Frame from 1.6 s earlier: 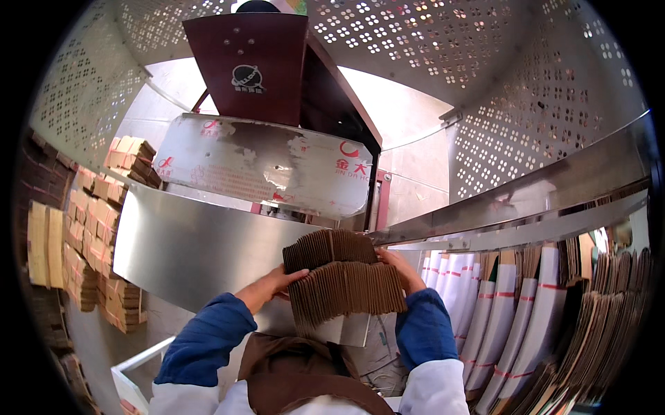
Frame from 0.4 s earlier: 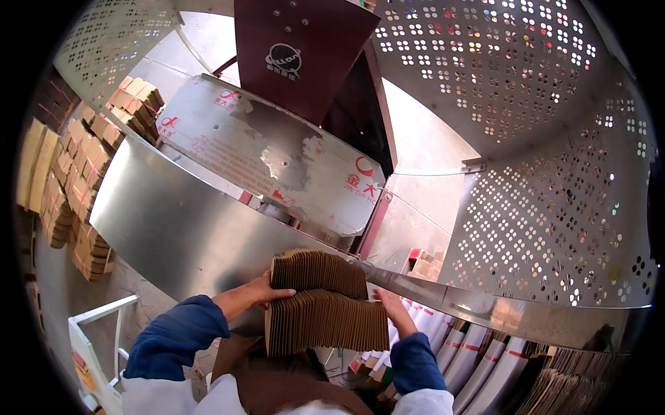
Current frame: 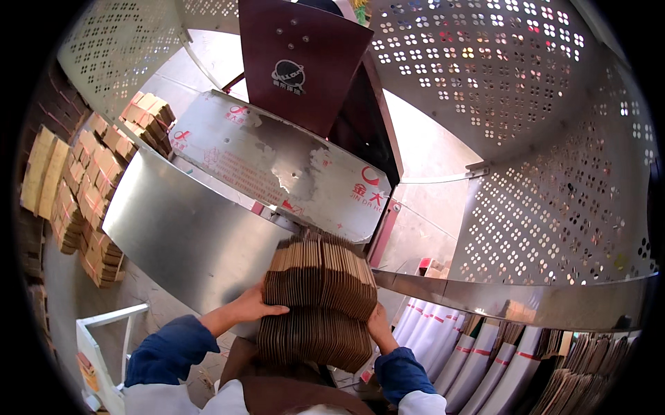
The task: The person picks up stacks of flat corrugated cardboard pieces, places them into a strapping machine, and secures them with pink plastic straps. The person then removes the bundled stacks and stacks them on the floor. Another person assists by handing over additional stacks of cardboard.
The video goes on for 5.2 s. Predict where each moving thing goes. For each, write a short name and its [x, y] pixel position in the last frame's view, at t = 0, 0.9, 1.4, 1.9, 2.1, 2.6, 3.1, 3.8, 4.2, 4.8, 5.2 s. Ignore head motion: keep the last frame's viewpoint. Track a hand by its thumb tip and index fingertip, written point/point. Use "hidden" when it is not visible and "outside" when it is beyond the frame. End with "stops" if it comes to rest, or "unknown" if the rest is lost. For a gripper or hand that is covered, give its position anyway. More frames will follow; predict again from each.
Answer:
stack of flat brown cardboard pieces: [317, 303] [320, 280] [325, 283] [337, 253] [344, 246] [344, 242] [347, 242] [347, 242] [345, 242] [347, 243] [300, 262]
left hand: [287, 311]/[282, 274] [283, 301]/[274, 260] [290, 300]/[278, 261] [297, 268]/[291, 228] [302, 261]/[296, 223] [307, 265]/[301, 230] [310, 262]/[304, 227] [310, 262]/[306, 226] [308, 261]/[305, 225] [306, 258]/[304, 222] [259, 287]/[266, 252]
right hand: [368, 302]/[364, 294] [313, 295]/[331, 266] [323, 323]/[343, 324] [335, 296]/[352, 295] [338, 292]/[356, 290] [340, 296]/[359, 290] [341, 296]/[361, 290] [340, 294]/[360, 289] [339, 295]/[358, 291] [337, 294]/[355, 291] [287, 311]/[297, 303]

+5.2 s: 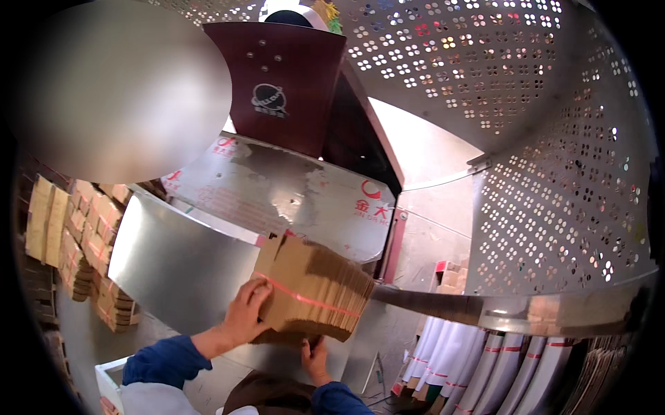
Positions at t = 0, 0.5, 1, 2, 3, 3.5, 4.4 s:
stack of flat brown cardboard pieces: [310, 290] [297, 340] [296, 335] [329, 340] [133, 260] [112, 282] hidden
left hand: [271, 323]/[273, 286] [305, 384]/[323, 361] [326, 381]/[323, 371] [323, 339]/[319, 304] [125, 271]/[119, 266] outside outside
right hand: [305, 340]/[314, 331] [278, 316]/[281, 308] [293, 236]/[295, 234] [381, 364]/[390, 357] [158, 228]/[170, 232] [97, 283]/[98, 267] outside

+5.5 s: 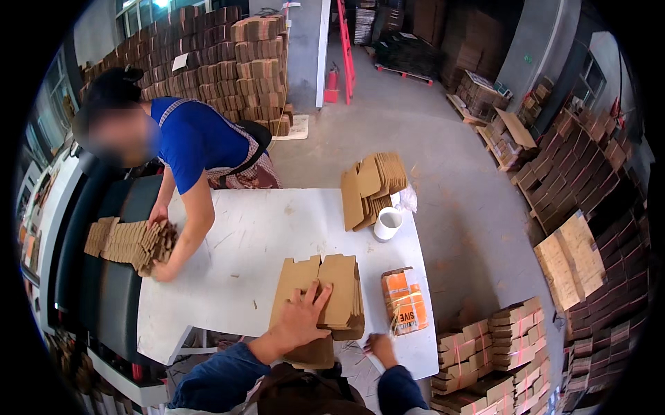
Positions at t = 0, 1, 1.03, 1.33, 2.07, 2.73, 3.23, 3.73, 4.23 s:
stack of flat brown cardboard pieces: [318, 304] [225, 266] [228, 266] [271, 267] [318, 287] [331, 311] [326, 291] [305, 259] [272, 270]
left hand: [326, 331]/[325, 286] [362, 339]/[360, 312] [362, 341]/[360, 314] [362, 352]/[359, 338] [344, 378]/[352, 360] [335, 388]/[340, 374] [340, 366]/[346, 353] [352, 356]/[359, 327] [346, 355]/[349, 316]
right hand: [365, 330]/[364, 334] [312, 210]/[317, 204] [313, 212]/[318, 208] [332, 213]/[332, 213] [356, 219]/[347, 219] [370, 219]/[360, 216] [377, 219]/[369, 216] [407, 258]/[399, 265] [383, 313]/[374, 319]

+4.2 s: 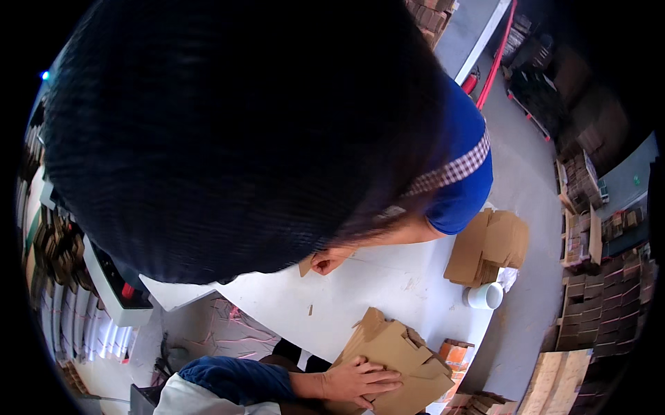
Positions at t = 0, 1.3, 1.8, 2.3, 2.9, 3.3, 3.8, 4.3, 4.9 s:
stack of flat brown cardboard pieces: [390, 365] [343, 334] [337, 332] [258, 338] [189, 317] [180, 332] [151, 364] outside outside
left hand: [368, 410]/[401, 382] [301, 364]/[292, 308] [288, 375]/[260, 304] [204, 369]/[207, 328] [166, 350]/[173, 338] [172, 370]/[172, 351] [167, 411]/[154, 391] outside outside
right hand: [416, 369]/[403, 367] [398, 343]/[405, 324] [405, 333]/[409, 312] [326, 349]/[341, 326] [234, 306]/[256, 283] [217, 310]/[231, 285] [152, 329]/[166, 311] [104, 384]/[123, 385] outside/[144, 410]

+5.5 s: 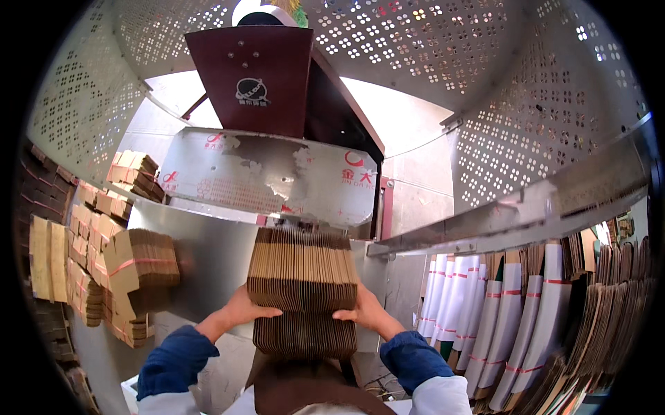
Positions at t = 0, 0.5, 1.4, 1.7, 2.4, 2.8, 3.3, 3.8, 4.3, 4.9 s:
stack of flat brown cardboard pieces: [303, 290] [341, 267] [346, 233] [345, 228] [345, 226] [345, 227] [347, 225] [348, 225] [349, 226] [310, 282]
left hand: [278, 315]/[275, 283] [310, 298]/[298, 257] [316, 264]/[302, 226] [318, 260]/[302, 226] [323, 262]/[310, 228] [326, 260]/[314, 226] [324, 261]/[312, 227] [325, 261]/[312, 226] [325, 258]/[314, 225] [294, 313]/[315, 303]
right hand: [334, 316]/[347, 270] [353, 309]/[360, 302] [354, 279]/[368, 271] [356, 279]/[369, 273] [361, 280]/[376, 266] [361, 277]/[377, 265] [359, 278]/[375, 268] [358, 278]/[374, 267] [356, 275]/[371, 268] [287, 311]/[285, 307]

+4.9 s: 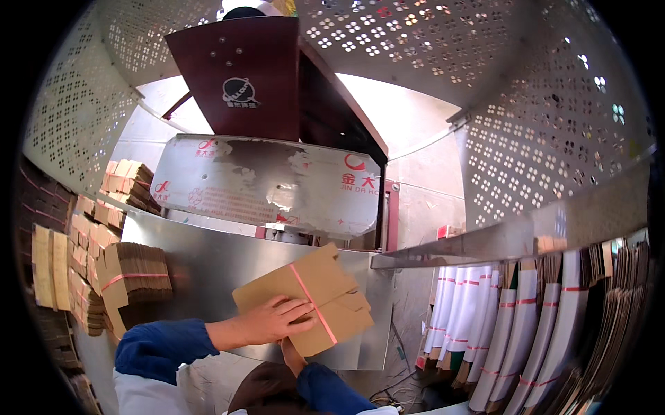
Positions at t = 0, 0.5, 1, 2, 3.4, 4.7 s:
stack of flat brown cardboard pieces: [135, 282] [135, 282] [135, 282] [262, 338] [256, 245] [265, 236]
stack of flat brown cardboard pieces: [306, 301] [335, 294] [340, 297] [340, 297] [341, 229] [349, 224]
left hand: [289, 333]/[313, 323] [282, 326]/[300, 303] [110, 247]/[115, 230] [227, 338]/[237, 333] [220, 244]/[225, 240] [233, 226]/[238, 230]
right hand: [286, 326]/[284, 322] [325, 310]/[320, 308] [182, 372]/[190, 355] [323, 343]/[334, 342] [370, 275]/[383, 276] [319, 279]/[314, 255]

